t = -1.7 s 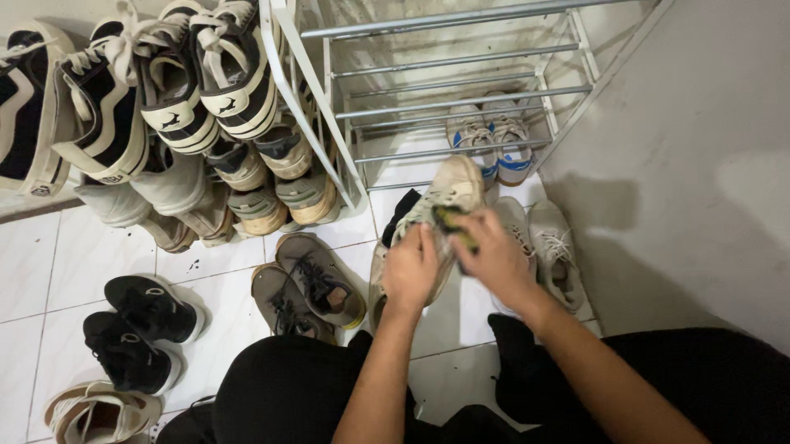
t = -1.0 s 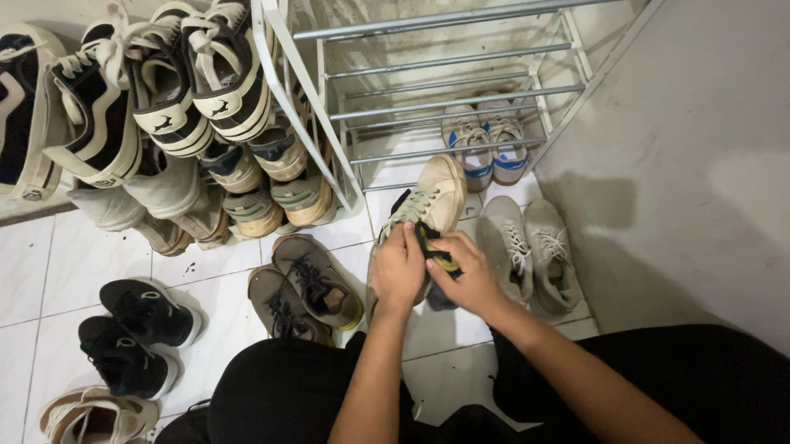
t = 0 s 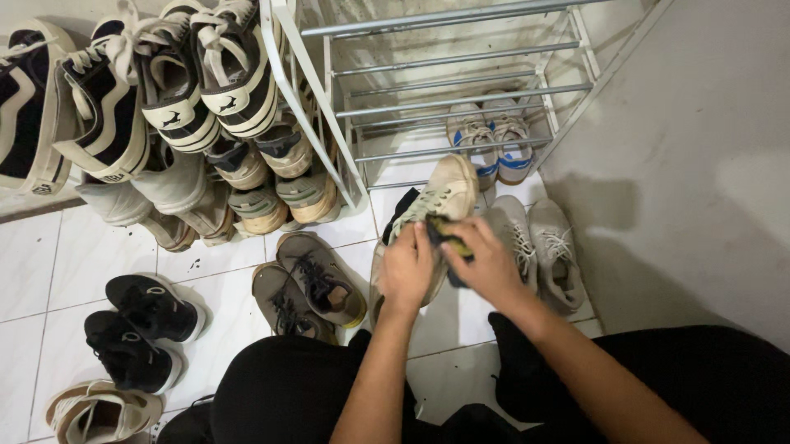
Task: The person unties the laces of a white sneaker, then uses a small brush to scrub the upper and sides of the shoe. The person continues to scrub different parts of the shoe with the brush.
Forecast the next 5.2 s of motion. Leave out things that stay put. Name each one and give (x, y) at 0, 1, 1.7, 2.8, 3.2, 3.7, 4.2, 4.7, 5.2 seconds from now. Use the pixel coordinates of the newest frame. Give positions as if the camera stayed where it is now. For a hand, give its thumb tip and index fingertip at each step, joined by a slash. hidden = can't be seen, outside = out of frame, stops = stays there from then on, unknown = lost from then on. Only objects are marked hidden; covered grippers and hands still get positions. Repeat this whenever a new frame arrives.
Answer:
white lace-up sneaker: (434, 217) (444, 228) (436, 219) (440, 218) (434, 224) (439, 216) (435, 215) (450, 227) (432, 212)
yellow and dark gray scrubber: (451, 239) (488, 206) (459, 230) (475, 209) (463, 221) (473, 210) (445, 242) (494, 198) (440, 239)
left hand: (422, 224)/(423, 237) (452, 240)/(445, 252) (436, 234)/(431, 244) (444, 240)/(439, 247) (444, 237)/(436, 247) (442, 234)/(439, 246) (424, 227)/(424, 240) (449, 235)/(444, 248) (418, 225)/(420, 237)
right hand: (446, 246)/(450, 226) (488, 210)/(495, 195) (458, 239)/(463, 223) (474, 222)/(480, 207) (463, 233)/(472, 219) (474, 225)/(477, 207) (442, 254)/(450, 235) (486, 205)/(497, 189) (436, 251)/(444, 233)

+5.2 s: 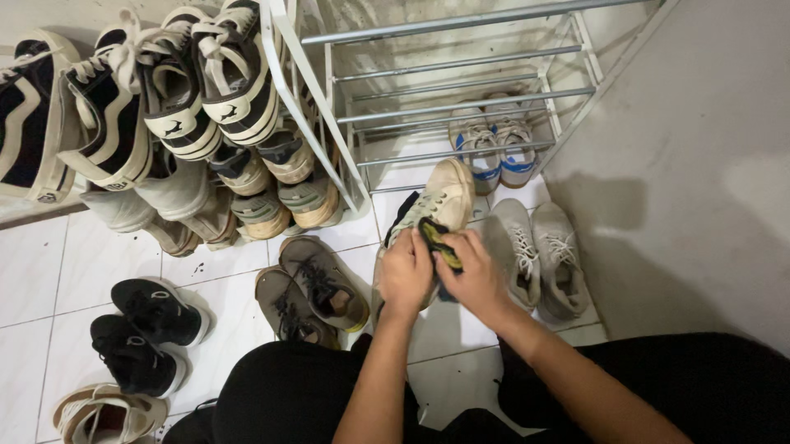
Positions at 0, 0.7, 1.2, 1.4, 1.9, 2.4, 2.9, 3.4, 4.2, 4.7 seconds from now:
white lace-up sneaker: (432, 217) (434, 218) (450, 228) (436, 227) (440, 218) (448, 239) (447, 232) (424, 223) (432, 219) (438, 224)
yellow and dark gray scrubber: (441, 244) (443, 249) (498, 202) (467, 219) (466, 219) (454, 237) (488, 202) (431, 257) (446, 244) (471, 219)
left hand: (418, 230)/(420, 243) (421, 231)/(422, 240) (451, 245)/(444, 252) (442, 242)/(436, 253) (438, 241)/(433, 254) (445, 252)/(439, 263) (449, 248)/(447, 256) (400, 229)/(408, 239) (419, 231)/(425, 236) (443, 242)/(440, 252)
right hand: (437, 257)/(445, 238) (441, 260)/(448, 244) (490, 207)/(501, 191) (466, 231)/(475, 219) (464, 231)/(471, 217) (451, 244)/(460, 230) (488, 215)/(494, 202) (430, 269)/(435, 255) (442, 254)/(449, 240) (470, 226)/(478, 211)

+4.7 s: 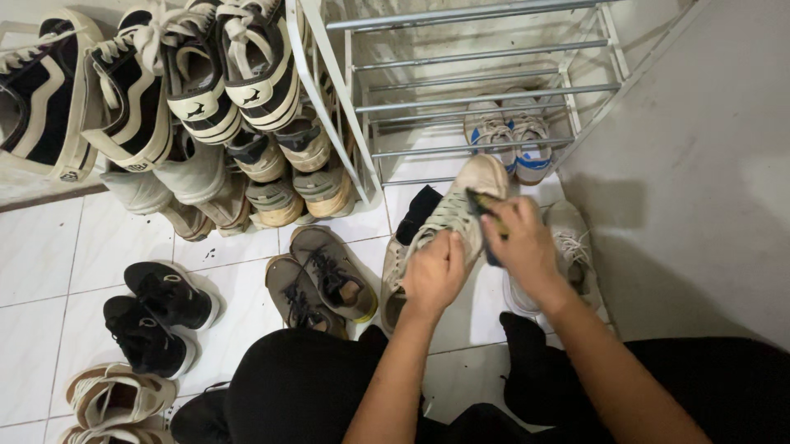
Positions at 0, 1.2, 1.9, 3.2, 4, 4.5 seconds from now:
white lace-up sneaker: (453, 217) (452, 223) (464, 231) (446, 233) (467, 240) (456, 241)
yellow and dark gray scrubber: (486, 213) (480, 214) (511, 203) (479, 224) (520, 203) (509, 213)
left hand: (457, 236)/(453, 246) (451, 240)/(448, 244) (460, 249)/(457, 255) (448, 243)/(443, 252) (472, 253)/(459, 265) (464, 251)/(452, 259)
right hand: (485, 220)/(493, 205) (478, 226)/(487, 212) (505, 205)/(513, 192) (476, 226)/(485, 216) (516, 203)/(524, 191) (507, 210)/(516, 198)

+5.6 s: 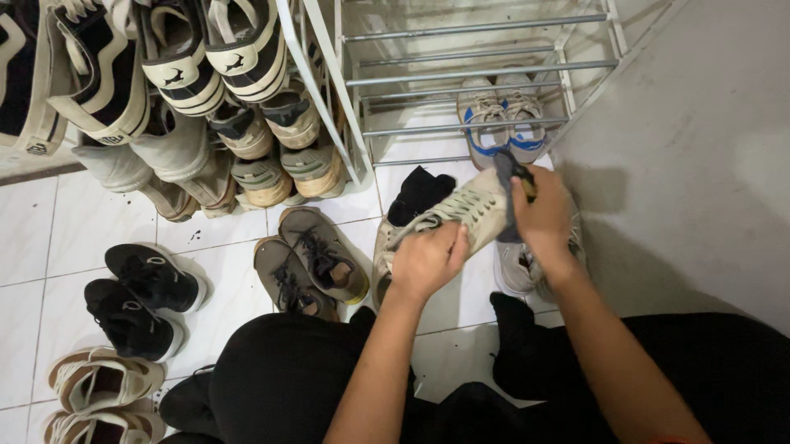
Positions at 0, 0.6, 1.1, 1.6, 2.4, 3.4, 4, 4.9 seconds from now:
white lace-up sneaker: (457, 218) (444, 201) (447, 209) (438, 210) (437, 208) (435, 205) (405, 212) (440, 229)
yellow and dark gray scrubber: (518, 185) (462, 217) (493, 187) (471, 204) (467, 210) (443, 281) (473, 232) (525, 193)
left hand: (464, 227)/(455, 239) (434, 210)/(434, 223) (456, 222)/(447, 230) (447, 217)/(442, 225) (444, 214)/(441, 222) (418, 207)/(425, 219) (434, 214)/(437, 222) (477, 249)/(441, 206)
right hand: (517, 179)/(529, 167) (457, 227)/(469, 215) (491, 188)/(505, 175) (470, 213)/(481, 200) (467, 218)/(476, 206) (441, 301)/(444, 285) (459, 259)/(488, 211) (536, 217)/(527, 189)

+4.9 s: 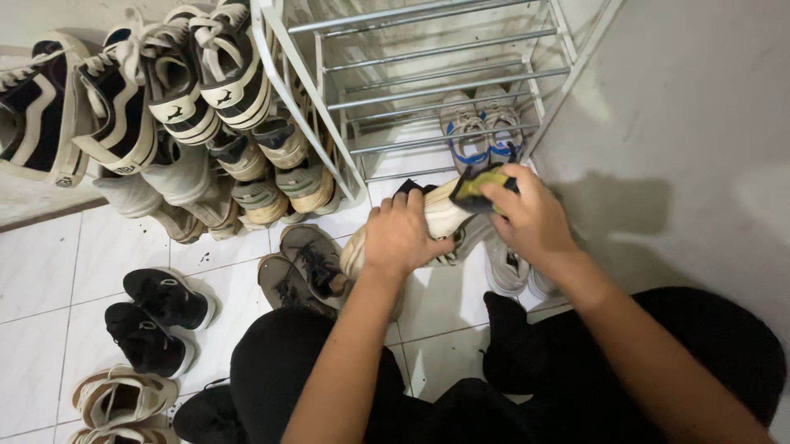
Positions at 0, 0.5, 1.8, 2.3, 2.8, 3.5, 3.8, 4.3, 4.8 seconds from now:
yellow and dark gray scrubber: (483, 187) (452, 204) (435, 204) (442, 194) (455, 184) (434, 212) (457, 184) (430, 207) (480, 190)
left hand: (448, 243)/(414, 206) (447, 232)/(415, 213) (448, 238)/(408, 214) (445, 236)/(402, 213) (452, 238)/(403, 215) (439, 238)/(397, 216) (450, 240)/(399, 220) (442, 238)/(400, 217) (439, 238)/(402, 213)
right hand: (496, 209)/(482, 183) (446, 228)/(441, 205) (434, 222)/(433, 208) (439, 214)/(439, 201) (451, 201)/(454, 187) (432, 231)/(434, 218) (457, 202)/(458, 190) (435, 223)/(434, 208) (473, 193)/(477, 176)

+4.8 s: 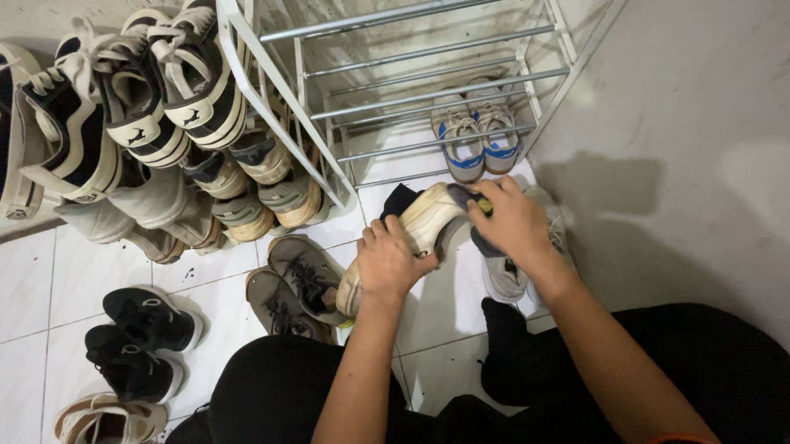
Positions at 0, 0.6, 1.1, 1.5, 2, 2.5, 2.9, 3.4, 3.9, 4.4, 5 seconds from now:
white lace-up sneaker: (402, 239) (393, 258) (391, 223) (390, 216) (416, 217) (406, 226) (390, 252) (429, 269) (424, 264) (422, 259) (437, 265)
yellow and dark gray scrubber: (476, 205) (470, 225) (465, 293) (462, 278) (434, 234) (431, 230) (412, 263) (446, 206) (445, 219) (448, 220) (459, 203)
left hand: (435, 256)/(394, 231) (433, 273)/(408, 231) (404, 245)/(343, 221) (378, 239)/(352, 197) (402, 241)/(383, 196) (393, 211)/(361, 189) (368, 198)/(351, 200) (420, 207)/(402, 198) (418, 199)/(394, 195) (410, 190)/(385, 186) (431, 197)/(408, 194)
right hand: (469, 209)/(473, 190) (460, 244)/(454, 214) (449, 258)/(454, 249) (430, 261)/(445, 248) (429, 269)/(436, 212) (434, 264)/(433, 228) (415, 294)/(408, 257) (448, 226)/(441, 208) (449, 237)/(442, 222) (451, 238)/(443, 220) (459, 220)/(453, 199)

